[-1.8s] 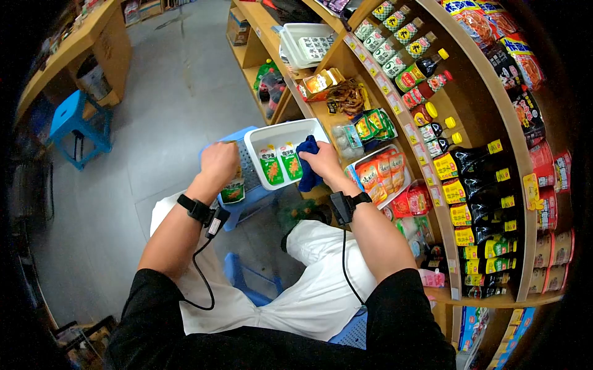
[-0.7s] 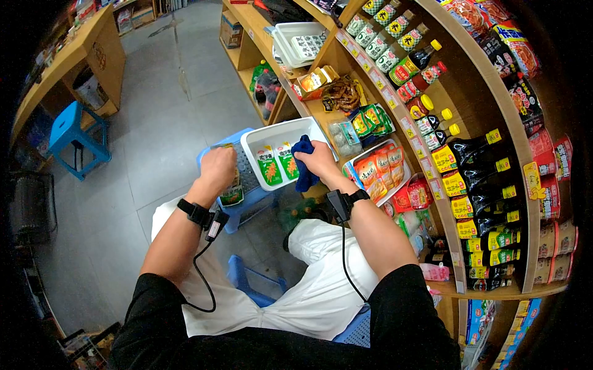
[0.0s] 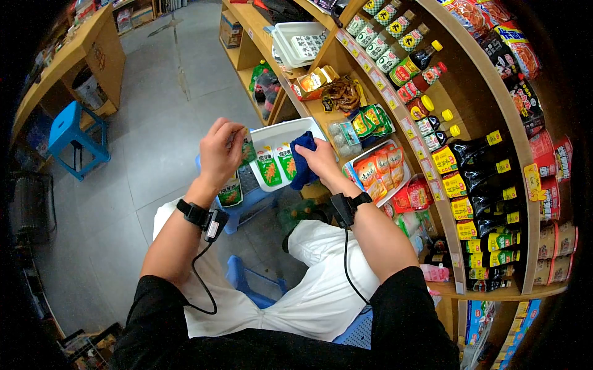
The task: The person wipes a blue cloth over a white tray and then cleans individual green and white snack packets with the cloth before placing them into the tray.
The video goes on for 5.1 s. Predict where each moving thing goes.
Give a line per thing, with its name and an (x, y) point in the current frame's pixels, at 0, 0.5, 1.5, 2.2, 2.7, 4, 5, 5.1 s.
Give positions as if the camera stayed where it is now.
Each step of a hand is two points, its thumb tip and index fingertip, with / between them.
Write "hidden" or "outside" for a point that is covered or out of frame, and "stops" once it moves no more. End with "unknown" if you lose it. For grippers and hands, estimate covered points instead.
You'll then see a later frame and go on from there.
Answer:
dark blue cloth: (303, 157) (290, 160) (295, 138) (298, 142) (280, 159) (293, 151) stops
green and white snack packet: (246, 148) (268, 171) (287, 166) (286, 176) (276, 157) (261, 147) (278, 151) (276, 145)
left hand: (242, 128)/(242, 126) (263, 135)/(263, 137) (285, 157)/(286, 137) (285, 165)/(285, 148) (265, 146)/(275, 135) (254, 138)/(253, 124) (273, 142)/(279, 136) (271, 138)/(280, 136)
right hand: (296, 144)/(299, 145) (275, 163)/(277, 152) (295, 146)/(298, 129) (295, 146)/(299, 135) (285, 166)/(277, 146) (290, 154)/(295, 144) (280, 149)/(291, 145) (279, 155)/(289, 143)

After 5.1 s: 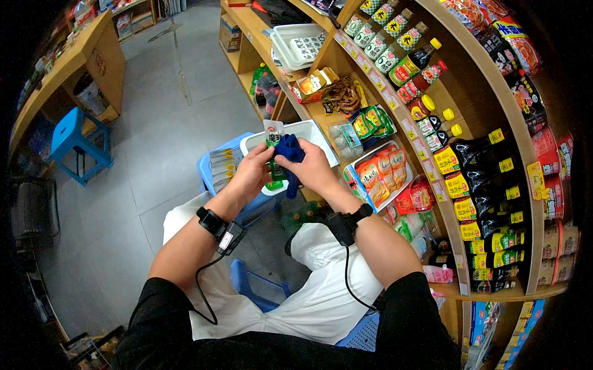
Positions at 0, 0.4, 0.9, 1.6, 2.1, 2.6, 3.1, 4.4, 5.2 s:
dark blue cloth: (290, 153) (277, 168) (297, 149) (303, 148) (289, 154) (288, 152) (293, 154) (306, 163) (302, 163)
green and white snack packet: (275, 150) (273, 148) (283, 166) (284, 178) (271, 156) (271, 151) (281, 152) (288, 166) (288, 166)
left hand: (269, 144)/(279, 140) (262, 142)/(273, 136) (280, 163)/(285, 151) (283, 180)/(288, 161) (266, 146)/(270, 143) (264, 140)/(272, 142) (249, 149)/(250, 147) (227, 172)/(227, 172) (232, 173)/(229, 172)
right hand: (278, 160)/(288, 148) (285, 170)/(274, 153) (292, 155)/(296, 141) (297, 148)/(303, 142) (280, 154)/(290, 150) (278, 152)/(289, 148) (284, 148)/(293, 145) (300, 147)/(307, 148) (293, 158)/(294, 157)

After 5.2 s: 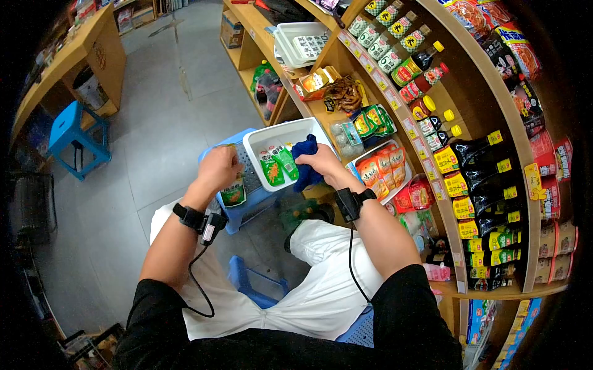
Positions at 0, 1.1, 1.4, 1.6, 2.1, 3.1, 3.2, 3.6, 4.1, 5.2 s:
dark blue cloth: (306, 159) (322, 147) (315, 141) (308, 138) (289, 147) (293, 146) (291, 149) (286, 154) (293, 150) (304, 147)
green and white snack packet: (234, 180) (267, 155) (276, 159) (284, 161) (295, 174) (291, 169) (290, 169) (289, 168) (276, 156) (273, 147)
left hand: (236, 167)/(232, 166) (262, 136)/(261, 132) (268, 137)/(277, 133) (276, 140)/(285, 135) (289, 162)/(295, 145) (281, 159)/(287, 138) (279, 158)/(285, 136) (270, 146)/(280, 135) (267, 141)/(273, 133) (259, 134)/(265, 126)
right hand: (297, 154)/(297, 153) (322, 136)/(315, 138) (313, 135)/(313, 128) (305, 140)/(308, 126) (294, 153)/(291, 131) (298, 153)/(295, 131) (300, 156)/(294, 134) (294, 160)/(286, 138) (299, 156)/(295, 136) (295, 146)/(298, 139)

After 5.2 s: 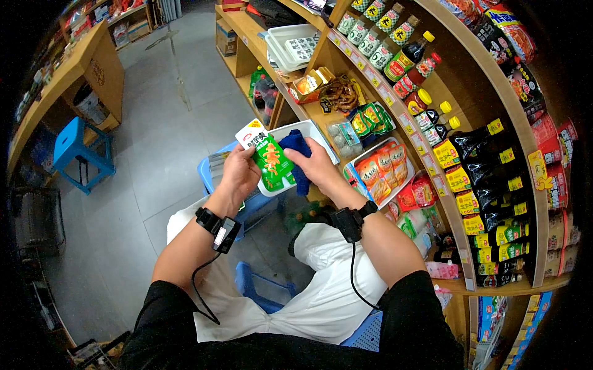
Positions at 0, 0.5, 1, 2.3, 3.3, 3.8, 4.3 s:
dark blue cloth: (296, 151) (297, 148) (278, 160) (296, 146) (304, 147) (281, 154) (295, 149)
green and white snack packet: (266, 153) (278, 152) (263, 154) (288, 179) (281, 169) (266, 154) (282, 155)
left hand: (251, 141)/(257, 132) (265, 146)/(268, 138) (261, 145)/(267, 137) (283, 181)/(293, 154) (278, 173)/(278, 141) (255, 136)/(272, 133) (255, 145)/(258, 139)
right hand: (287, 151)/(291, 144) (289, 157)/(295, 142) (276, 171)/(278, 149) (299, 154)/(300, 135) (299, 151)/(306, 138) (271, 163)/(284, 145) (285, 149)/(294, 143)

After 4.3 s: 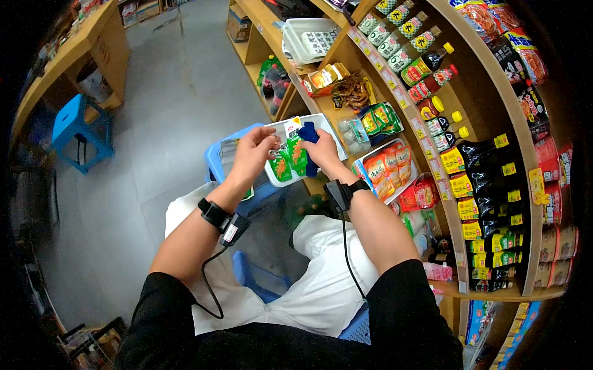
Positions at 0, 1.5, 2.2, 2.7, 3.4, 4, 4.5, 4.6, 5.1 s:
dark blue cloth: (309, 142) (316, 150) (317, 151) (315, 151) (315, 149) (301, 154) (312, 146) (315, 141) (300, 144)
green and white snack packet: (296, 146) (300, 159) (300, 159) (300, 159) (300, 159) hidden hidden hidden hidden
green and white snack packet: hidden (243, 179) (243, 179) (243, 176) (249, 143) (280, 162) (289, 150) (288, 149) (293, 155)
left hand: (273, 134)/(276, 128) (241, 159)/(241, 159) (237, 154)/(236, 156) (237, 158)/(238, 153) (246, 124)/(241, 123) (272, 125)/(269, 126) (281, 133)/(287, 132) (278, 132)/(284, 130) (289, 143)/(295, 134)
right hand: (300, 141)/(308, 136) (310, 144)/(316, 143) (310, 146)/(316, 144) (310, 148)/(316, 145) (309, 144)/(315, 142) (288, 158)/(285, 147) (303, 146)/(311, 140) (310, 140)/(316, 133) (303, 154)/(303, 132)

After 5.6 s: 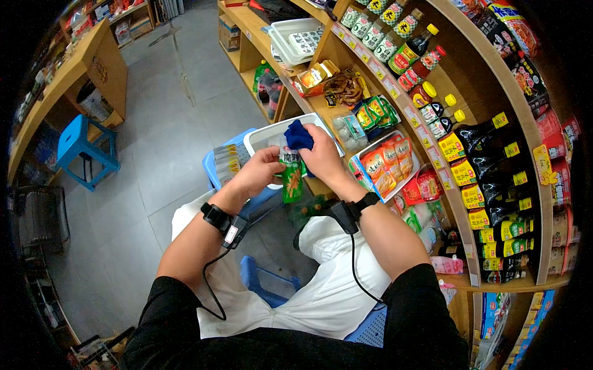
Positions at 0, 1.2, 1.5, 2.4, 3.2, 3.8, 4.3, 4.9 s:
dark blue cloth: (298, 137) (280, 163) (287, 149) (300, 142) (281, 153) (292, 143) (287, 146) (300, 140)
green and white snack packet: (291, 173) (270, 145) (265, 145) (270, 142) (270, 141) (280, 150) (286, 168) (279, 153)
left hand: (287, 165)/(297, 155) (262, 138)/(265, 134) (260, 138)/(263, 134) (260, 135)/(263, 131) (263, 134)/(274, 134) (274, 146)/(281, 135) (287, 166)/(291, 147) (276, 154)/(278, 138)
right hand: (302, 144)/(301, 126) (289, 166)/(277, 147) (292, 156)/(288, 135) (294, 141)/(296, 135) (280, 161)/(279, 141) (298, 149)/(296, 130) (291, 152)/(291, 132) (299, 146)/(303, 135)

